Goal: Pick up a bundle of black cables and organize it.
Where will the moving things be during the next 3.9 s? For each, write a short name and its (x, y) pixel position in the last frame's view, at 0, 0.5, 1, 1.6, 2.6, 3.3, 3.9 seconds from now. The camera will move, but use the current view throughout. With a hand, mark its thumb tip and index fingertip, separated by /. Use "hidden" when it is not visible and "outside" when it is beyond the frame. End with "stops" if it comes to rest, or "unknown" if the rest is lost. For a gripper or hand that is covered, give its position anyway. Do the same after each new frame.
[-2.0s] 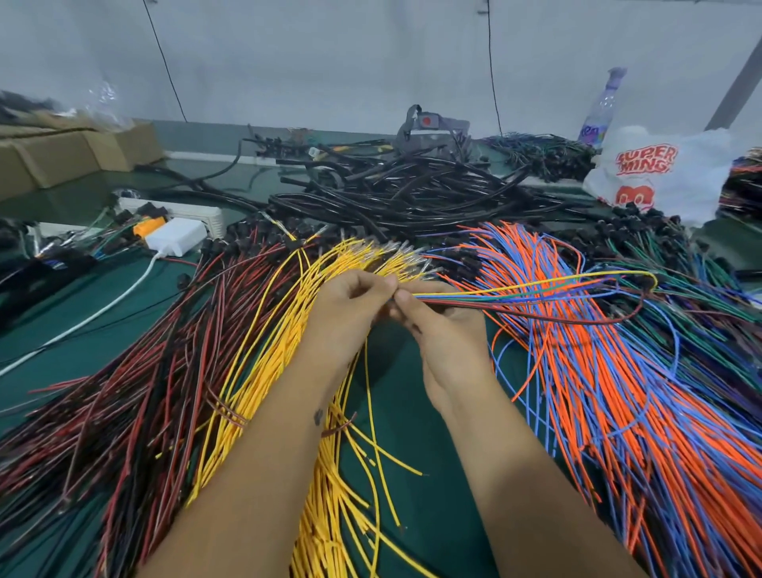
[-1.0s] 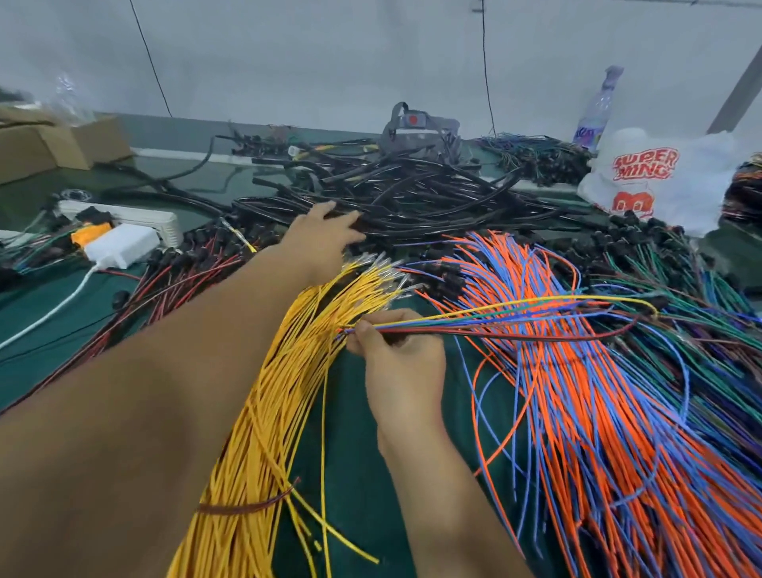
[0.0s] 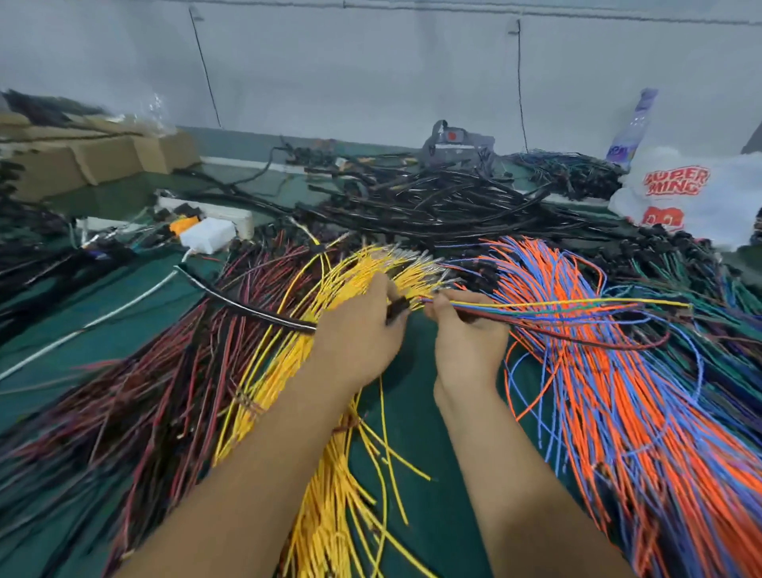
black plastic sleeve tube: (280, 319) (274, 319) (276, 318) (282, 314) (288, 305) (290, 300) (284, 310)
left hand: (407, 304)/(393, 295) (400, 287)/(393, 297) (418, 292)/(416, 299) (417, 292)/(422, 290) (422, 295)/(425, 280) (415, 283)/(416, 283) (410, 298)/(418, 297)
right hand: (436, 302)/(438, 294) (427, 292)/(429, 287) (433, 286)/(436, 282) (444, 290)/(450, 287) (432, 294)/(436, 288) (415, 298)/(413, 287) (434, 293)/(438, 285)

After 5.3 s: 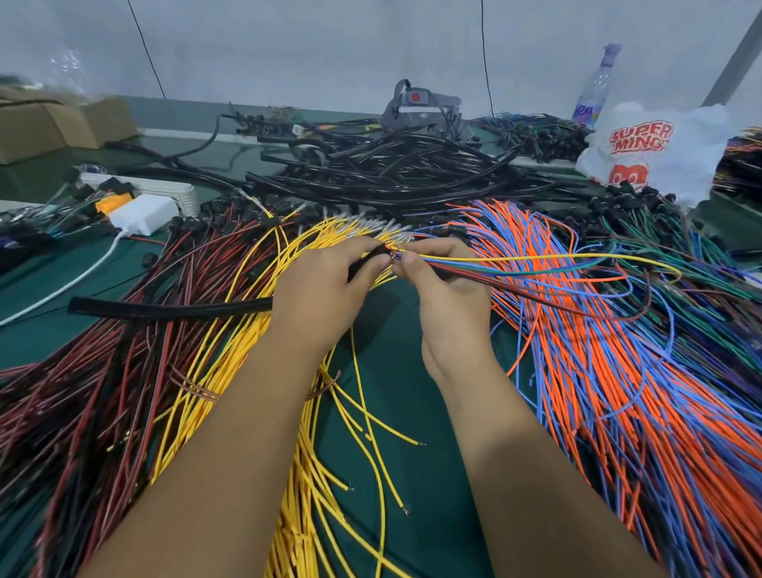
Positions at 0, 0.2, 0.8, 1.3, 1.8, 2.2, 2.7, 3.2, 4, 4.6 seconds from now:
bundle of multicolored wires with connectors: (518, 269) (515, 269) (513, 267) (515, 265) (518, 269) (516, 266) (511, 269) (515, 265) (493, 261) (471, 252)
black plastic sleeve tube: (232, 307) (230, 304) (229, 297) (228, 286) (236, 292) (234, 292) (230, 290) (252, 288) (229, 288) (235, 294)
left hand: (384, 250)/(384, 240) (386, 252)/(386, 242) (381, 268)/(391, 260) (386, 278)/(408, 258) (383, 282)/(396, 280) (382, 274)/(396, 270) (376, 283)/(391, 282) (393, 280)/(407, 264) (383, 272)/(378, 275) (383, 271)/(371, 283)
right hand: (405, 257)/(408, 251) (407, 259)/(412, 254) (396, 271)/(400, 265) (398, 275)/(401, 270) (400, 268)/(409, 265) (397, 267)/(409, 263) (394, 271)/(405, 268) (420, 243)/(411, 258) (474, 238)/(461, 251) (466, 228)/(448, 231)

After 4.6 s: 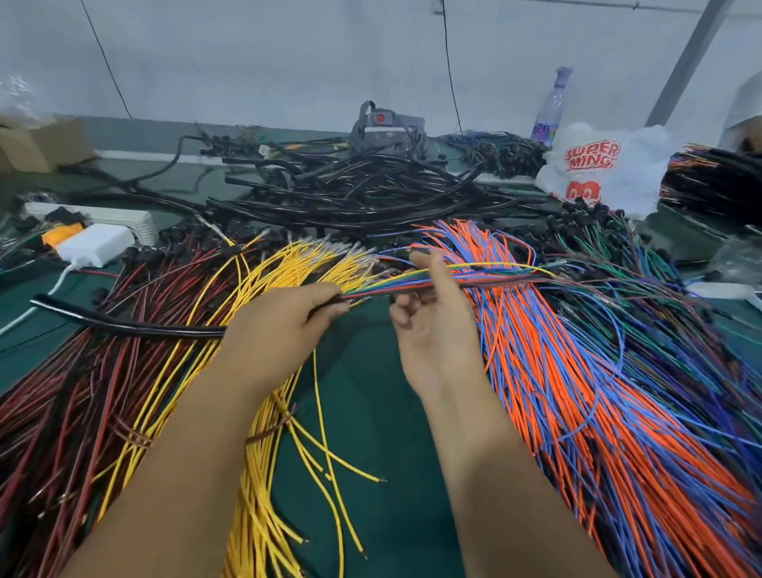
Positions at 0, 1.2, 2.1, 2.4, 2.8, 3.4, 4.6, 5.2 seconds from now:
bundle of multicolored wires with connectors: (429, 278) (406, 281) (398, 282) (393, 281) (396, 277) (395, 291) (376, 294) (377, 286)
black plastic sleeve tube: (188, 331) (208, 325) (202, 326) (197, 326) (200, 326) (173, 332) (171, 336) (166, 336)
left hand: (344, 299)/(332, 311) (349, 307)/(361, 292) (357, 296)/(357, 287) (356, 293)/(352, 271) (352, 294)/(354, 290) (342, 297)/(342, 291) (346, 289)/(342, 306) (345, 295)/(348, 278)
right hand: (423, 254)/(405, 258) (368, 277)/(364, 281) (366, 275)/(363, 293) (401, 255)/(384, 267) (358, 271)/(348, 269) (410, 255)/(405, 246) (375, 268)/(379, 264) (391, 274)/(391, 252)

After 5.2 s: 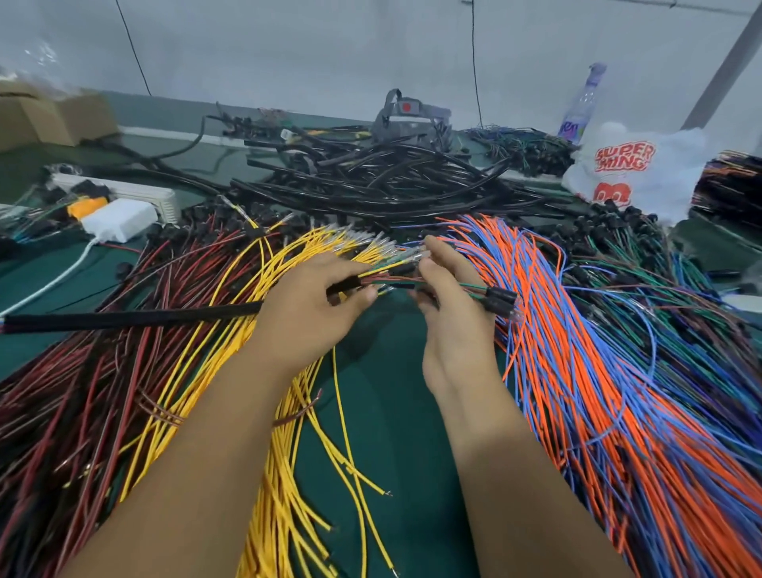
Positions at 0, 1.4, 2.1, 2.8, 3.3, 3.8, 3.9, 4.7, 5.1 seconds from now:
bundle of multicolored wires with connectors: (405, 278) (400, 256) (321, 235) (381, 270) (381, 273) (379, 271) (377, 273) (377, 274) (389, 275)
black plastic sleeve tube: (190, 315) (203, 328) (151, 334) (192, 339) (184, 342) (178, 343) (178, 345) (175, 341) (186, 334)
left hand: (371, 284)/(375, 267) (371, 271)/(372, 286) (296, 237)/(284, 225) (362, 277)/(361, 274) (362, 276)/(358, 272) (367, 279)/(363, 266) (368, 280)/(365, 268) (367, 281)/(364, 265) (376, 282)/(373, 264)
right hand: (420, 266)/(422, 244) (414, 267)/(404, 257) (328, 292)/(325, 317) (397, 274)/(388, 269) (422, 272)/(416, 273) (419, 263)/(414, 270) (410, 269)/(406, 267) (413, 268)/(408, 266) (423, 257)/(417, 264)

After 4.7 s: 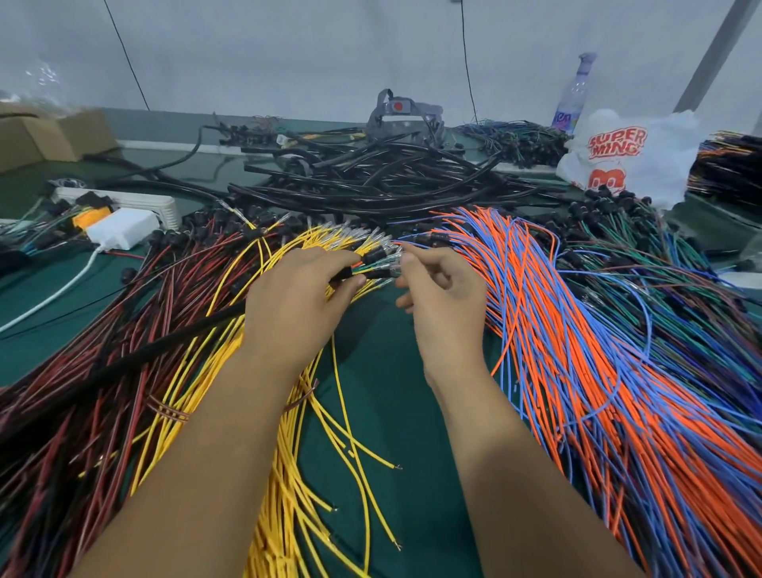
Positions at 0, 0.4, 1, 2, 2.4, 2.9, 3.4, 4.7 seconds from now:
bundle of multicolored wires with connectors: (371, 266) (383, 266) (385, 262) (380, 250) (379, 254) (376, 265) (375, 268) (357, 265)
black plastic sleeve tube: (179, 337) (189, 330) (196, 337) (203, 336) (192, 339) (193, 338) (190, 343) (177, 342)
left hand: (362, 274)/(359, 258) (370, 273)/(367, 256) (363, 259)/(370, 257) (362, 263)/(355, 277) (364, 269)/(362, 276) (359, 272)/(359, 260) (368, 275)/(367, 271) (354, 267)/(343, 274)
right hand: (406, 258)/(400, 256) (415, 248)/(410, 254) (414, 246)/(410, 250) (397, 252)/(399, 229) (402, 255)/(396, 244) (407, 257)/(411, 233) (402, 254)/(395, 246) (365, 280)/(373, 233)

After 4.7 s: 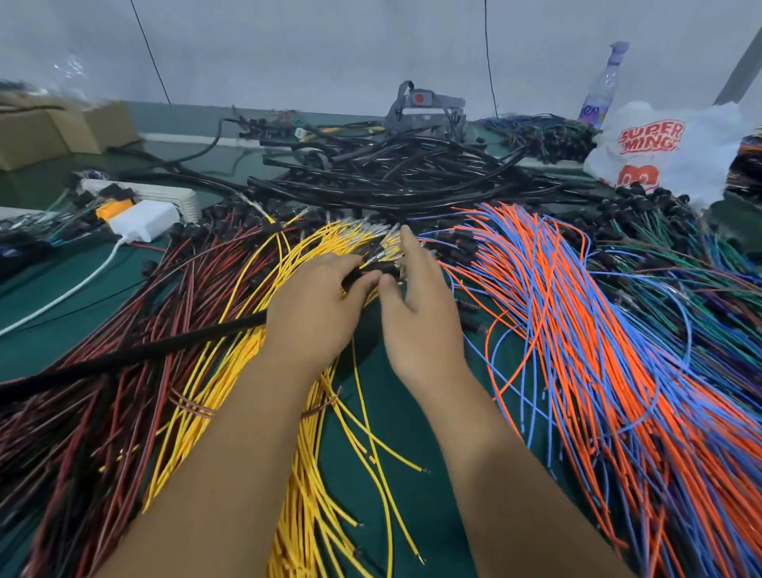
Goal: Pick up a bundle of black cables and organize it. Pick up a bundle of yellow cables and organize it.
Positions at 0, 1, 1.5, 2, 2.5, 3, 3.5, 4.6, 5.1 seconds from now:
bundle of multicolored wires with connectors: (379, 262) (353, 155) outside hidden hidden hidden hidden hidden hidden
black plastic sleeve tube: (196, 336) (163, 240) outside hidden hidden hidden hidden hidden hidden
red and black wire pair with connector: hidden hidden hidden hidden (138, 397) (179, 379) (414, 421) (413, 399) (427, 398)
single yellow wire: hidden hidden hidden hidden hidden hidden (313, 355) (405, 337) (422, 350)
left hand: (375, 264)/(363, 270) (215, 221)/(206, 269) outside (92, 265)/(64, 246) (162, 279)/(166, 241) (232, 195)/(234, 205) (331, 269)/(340, 259) (429, 301)/(433, 313) (443, 302)/(456, 331)
right hand: (386, 277)/(396, 229) (323, 218)/(294, 210) outside (292, 303)/(267, 325) (356, 322)/(332, 328) (383, 289)/(357, 296) (449, 277)/(429, 286) (480, 263)/(457, 246) (442, 262)/(417, 257)

